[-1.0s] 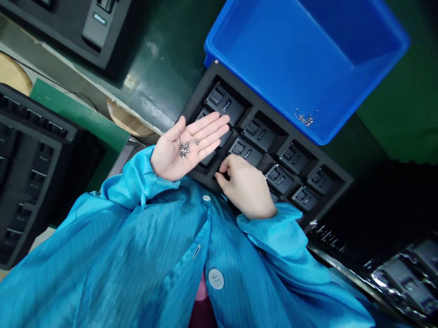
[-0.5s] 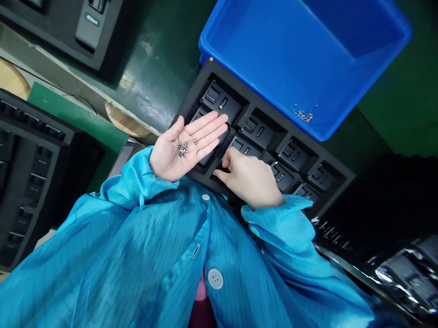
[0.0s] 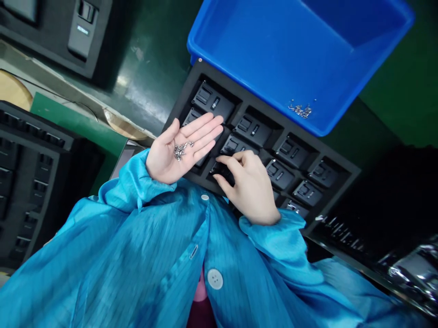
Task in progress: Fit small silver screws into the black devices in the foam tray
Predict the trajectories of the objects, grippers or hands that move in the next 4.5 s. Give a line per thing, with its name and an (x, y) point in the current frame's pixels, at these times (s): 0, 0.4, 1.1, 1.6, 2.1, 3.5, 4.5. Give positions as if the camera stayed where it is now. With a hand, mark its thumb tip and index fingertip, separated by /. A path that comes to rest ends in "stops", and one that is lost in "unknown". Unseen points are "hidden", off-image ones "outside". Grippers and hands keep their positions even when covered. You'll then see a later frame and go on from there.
handful of small silver screws: (180, 151) (192, 161) (205, 170) (207, 173) (207, 172) (186, 161) (182, 156)
small silver screw: hidden hidden hidden hidden hidden (242, 159) (220, 158)
left hand: (179, 119)/(206, 115) (192, 129)/(223, 129) (210, 137)/(247, 137) (212, 140)/(247, 140) (213, 146)/(246, 145) (193, 132)/(219, 137) (179, 123)/(212, 120)
right hand: (217, 174)/(216, 160) (217, 173)/(218, 166) (226, 166)/(222, 169) (220, 165)/(220, 169) (220, 162)/(220, 165) (249, 158)/(245, 164) (230, 168)/(223, 160)

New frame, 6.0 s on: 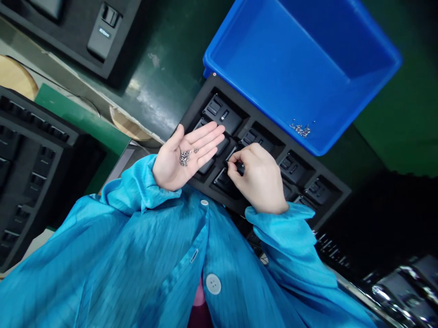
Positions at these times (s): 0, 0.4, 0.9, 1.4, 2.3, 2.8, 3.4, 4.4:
handful of small silver screws: (185, 157) (186, 158) (194, 165) (205, 176) (208, 178) (207, 179) (182, 156) (202, 172)
left hand: (179, 123)/(210, 123) (181, 124)/(213, 125) (192, 132)/(224, 132) (211, 149)/(247, 144) (216, 152)/(232, 166) (216, 153)/(233, 164) (179, 122)/(206, 120) (207, 139)/(239, 141)
right hand: (235, 162)/(231, 165) (231, 157)/(228, 159) (235, 161)/(237, 161) (218, 170)/(216, 172) (217, 173)/(218, 179) (218, 174)/(218, 181) (246, 147)/(241, 151) (229, 170)/(227, 171)

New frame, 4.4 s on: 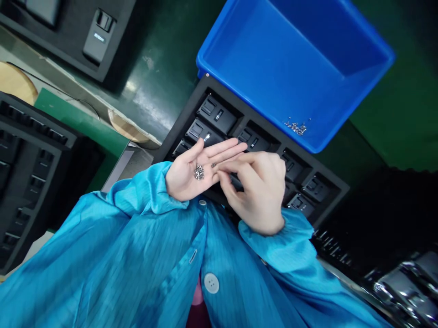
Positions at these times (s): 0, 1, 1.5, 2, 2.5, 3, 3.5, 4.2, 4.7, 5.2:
handful of small silver screws: (198, 171) (196, 168) (180, 157) (180, 159) (180, 161) (182, 161) (188, 162) (183, 156) (181, 156) (204, 168)
small silver screw: hidden (252, 145) (235, 142) hidden hidden hidden hidden hidden hidden hidden
left hand: (202, 138)/(235, 140) (198, 138)/(225, 138) (175, 125)/(204, 123) (176, 127)/(204, 125) (175, 128)/(204, 125) (178, 127)/(207, 126) (189, 130)/(215, 130) (184, 120)/(209, 119) (183, 120)/(207, 119) (212, 132)/(240, 135)
right hand: (224, 168)/(222, 169) (253, 147)/(250, 148) (240, 141)/(238, 146) (241, 146)/(232, 146) (240, 145)/(229, 147) (252, 157)/(233, 141) (246, 147)/(255, 130) (243, 144)/(248, 124) (248, 144)/(250, 127) (252, 165)/(249, 163)

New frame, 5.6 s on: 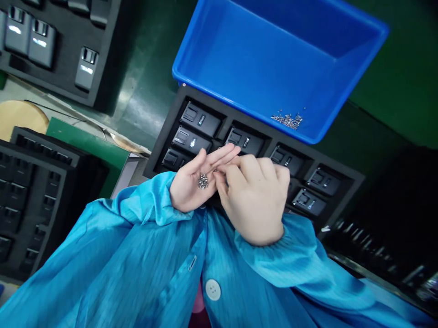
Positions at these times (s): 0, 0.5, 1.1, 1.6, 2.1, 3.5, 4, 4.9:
handful of small silver screws: (203, 181) (193, 180) (168, 158) (168, 158) (171, 160) (179, 178) (181, 172) (180, 172)
small silver screw: hidden hidden (247, 133) (236, 130) (235, 128) hidden hidden hidden
left hand: (202, 148)/(230, 146) (194, 147)/(220, 145) (161, 124)/(185, 118) (161, 124)/(188, 120) (162, 126)/(190, 122) (165, 145)/(205, 137) (175, 150)/(203, 140) (170, 149)/(199, 141)
right hand: (220, 169)/(224, 176) (219, 168)/(218, 174) (253, 132)/(247, 137) (240, 128)/(238, 131) (239, 127)/(238, 131) (181, 180)/(181, 181) (181, 170)/(184, 171) (178, 172)/(181, 175)

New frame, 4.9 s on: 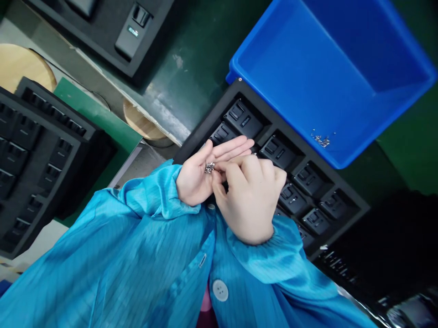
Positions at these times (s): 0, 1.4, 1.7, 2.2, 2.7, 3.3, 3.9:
handful of small silver screws: (209, 168) (152, 146) (152, 147) (161, 152) (184, 161) (192, 168) (194, 171)
left hand: (208, 141)/(236, 140) (138, 123)/(159, 107) (137, 124)/(159, 108) (149, 128)/(175, 115) (178, 133)/(214, 127) (191, 140)/(228, 136) (198, 148)/(236, 143)
right hand: (217, 168)/(218, 171) (198, 157)/(200, 168) (194, 158)/(198, 168) (203, 157)/(203, 156) (198, 164)/(197, 168) (207, 163)/(201, 162) (211, 171)/(212, 176)

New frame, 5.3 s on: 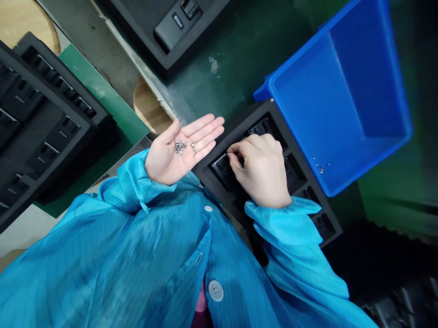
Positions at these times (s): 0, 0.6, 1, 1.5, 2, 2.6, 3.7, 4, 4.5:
handful of small silver screws: (180, 147) (200, 159) (207, 166) (207, 165) (208, 166) (180, 142) (208, 167) (217, 174) (214, 171)
left hand: (179, 117)/(205, 116) (200, 129)/(234, 130) (207, 137)/(238, 137) (205, 138)/(235, 137) (207, 139)/(238, 136) (177, 113)/(201, 102) (211, 138)/(243, 139) (221, 151)/(251, 153) (220, 149)/(248, 149)
right hand: (233, 151)/(228, 157) (231, 168)/(232, 169) (223, 168)/(226, 174) (221, 168)/(223, 170) (223, 166)/(223, 171) (247, 151)/(243, 155) (237, 166)/(235, 166) (233, 170)/(228, 176) (245, 165)/(244, 170)

